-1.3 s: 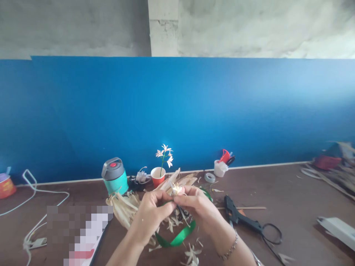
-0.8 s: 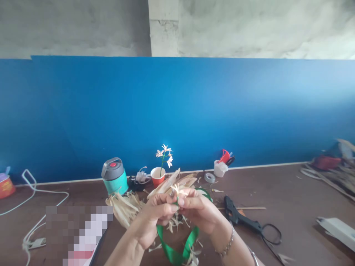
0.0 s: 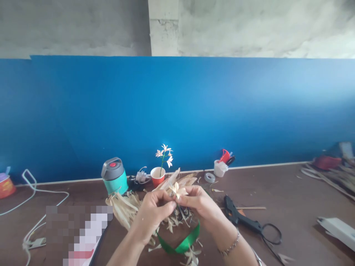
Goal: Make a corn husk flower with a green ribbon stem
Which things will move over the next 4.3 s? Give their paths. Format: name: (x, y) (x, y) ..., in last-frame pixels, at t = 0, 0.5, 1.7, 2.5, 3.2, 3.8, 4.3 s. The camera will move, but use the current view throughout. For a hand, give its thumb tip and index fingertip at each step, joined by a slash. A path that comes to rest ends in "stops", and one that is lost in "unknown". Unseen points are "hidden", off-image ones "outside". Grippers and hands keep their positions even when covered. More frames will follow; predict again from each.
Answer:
green satin ribbon: (180, 248) (178, 236) (180, 242) (179, 227) (180, 240) (179, 241) (177, 237)
left hand: (177, 204)/(171, 209) (178, 203)/(174, 209) (178, 203)/(173, 209) (170, 199)/(172, 203) (183, 210)/(172, 214) (178, 211)/(173, 216) (178, 201)/(177, 209)
right hand: (176, 198)/(178, 202) (173, 198)/(180, 201) (176, 197)/(178, 200) (175, 193)/(179, 201) (177, 209)/(179, 206) (178, 208)/(179, 211) (175, 199)/(179, 199)

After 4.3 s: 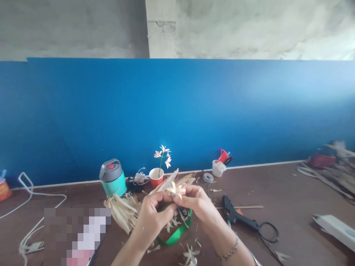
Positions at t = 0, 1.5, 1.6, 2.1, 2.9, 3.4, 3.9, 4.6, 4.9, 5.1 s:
small corn husk flower on a thin stem: (176, 191) (175, 192) (176, 192) (167, 187) (167, 187) (167, 187) (165, 186) (165, 186) (170, 189) (173, 191)
green satin ribbon: (175, 237) (174, 247) (175, 247) (178, 245) (179, 254) (179, 250) (182, 251) (181, 248) (179, 246) (178, 244)
left hand: (176, 202)/(175, 209) (176, 204)/(171, 212) (176, 206)/(172, 212) (172, 195)/(170, 204) (171, 192)/(174, 195) (171, 191)/(172, 196) (171, 191)/(171, 196) (169, 190)/(170, 199) (178, 195)/(178, 203) (181, 198)/(181, 206)
right hand: (173, 199)/(177, 200) (173, 200)/(176, 203) (173, 201)/(177, 205) (172, 195)/(172, 204) (174, 194)/(174, 201) (176, 195)/(174, 203) (175, 195)/(174, 205) (170, 192)/(174, 205) (174, 192)/(175, 196) (175, 198)/(179, 202)

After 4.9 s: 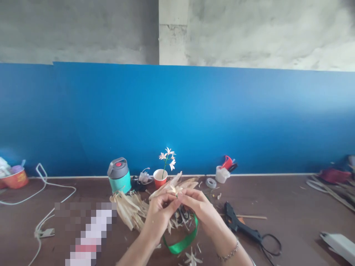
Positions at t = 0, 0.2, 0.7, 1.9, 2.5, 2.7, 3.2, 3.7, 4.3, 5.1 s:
small corn husk flower on a thin stem: (174, 191) (177, 194) (181, 194) (180, 193) (179, 195) (178, 194) (177, 195) (180, 196) stops
green satin ribbon: (181, 247) (180, 244) (182, 249) (182, 249) (179, 249) (179, 248) (179, 250) (179, 257) (178, 255) (178, 252)
left hand: (182, 197)/(181, 205) (185, 201)/(184, 209) (185, 209)/(181, 215) (179, 205)/(179, 210) (180, 207)/(181, 210) (179, 206)/(182, 208) (181, 210)/(181, 212) (184, 211)/(177, 215) (184, 211)/(177, 217) (182, 213)/(179, 218)
right hand: (178, 194)/(178, 199) (179, 200)/(182, 204) (183, 199)/(181, 207) (179, 196)/(179, 201) (178, 200)/(178, 206) (177, 200)/(178, 204) (179, 201)/(179, 206) (181, 204)/(179, 208) (181, 203)/(180, 208) (183, 206)/(184, 210)

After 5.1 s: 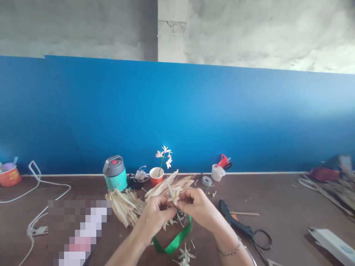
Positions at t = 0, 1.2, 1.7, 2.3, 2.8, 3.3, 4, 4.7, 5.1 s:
small corn husk flower on a thin stem: (174, 195) (166, 189) (173, 191) (174, 191) (173, 191) (174, 192) (173, 192) (175, 192) (178, 193)
green satin ribbon: (171, 248) (178, 245) (177, 255) (174, 255) (176, 256) (176, 255) (173, 253) (171, 254) (169, 253)
left hand: (177, 210)/(173, 215) (173, 196)/(171, 205) (181, 201)/(176, 211) (179, 200)/(177, 210) (178, 198)/(176, 210) (178, 200)/(174, 212) (178, 202)/(174, 212) (177, 205)/(172, 214) (178, 209)/(172, 217)
right hand: (178, 203)/(179, 207) (175, 191)/(172, 196) (174, 194)/(175, 201) (176, 192)/(175, 203) (174, 192)/(174, 201) (176, 193)/(178, 202) (174, 195)/(177, 200) (176, 197)/(173, 201) (178, 201)/(180, 209)

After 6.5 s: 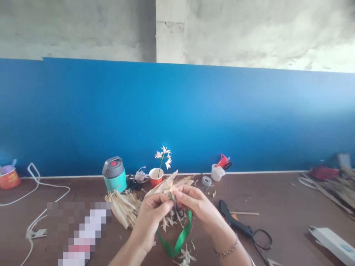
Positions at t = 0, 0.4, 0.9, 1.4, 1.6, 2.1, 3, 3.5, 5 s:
green satin ribbon: (175, 251) (176, 244) (176, 245) (173, 243) (174, 240) (174, 240) (183, 247) (175, 235) (173, 233)
left hand: (174, 201)/(170, 212) (171, 198)/(171, 203) (167, 194)/(170, 195) (173, 195)/(174, 193) (174, 196)/(173, 202) (173, 201)/(169, 204) (171, 196)/(170, 201) (166, 192)/(166, 194) (169, 190)/(169, 193)
right hand: (175, 192)/(175, 201) (171, 200)/(170, 196) (176, 198)/(169, 201) (178, 200)/(172, 203) (176, 202)/(172, 204) (176, 206)/(175, 207) (175, 201)/(173, 203) (172, 199)/(170, 197) (246, 232)/(235, 214)

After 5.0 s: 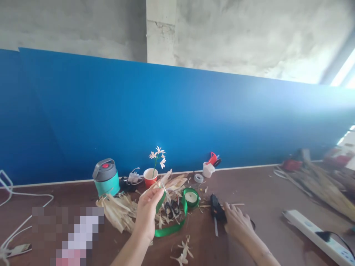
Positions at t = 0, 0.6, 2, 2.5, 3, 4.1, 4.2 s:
small corn husk flower on a thin stem: (161, 185) (167, 192) (166, 189) (163, 187) (164, 189) (167, 191) (167, 192)
green satin ribbon: (171, 230) (174, 241) (179, 239) (180, 240) (178, 242) stops
black hot glue gun: (222, 212) (222, 212) (222, 212) (220, 211) (198, 210) (189, 211) (189, 211)
left hand: (166, 189)/(165, 192) (174, 195)/(173, 201) (171, 194)/(171, 203) (168, 192)/(168, 200) (170, 193)/(169, 198) stops
right hand: (234, 222)/(224, 206) (177, 201)/(174, 205) (180, 197)/(177, 200) (229, 218)/(220, 206) (191, 213)/(193, 216) (187, 216)/(191, 222) (187, 216)/(191, 222)

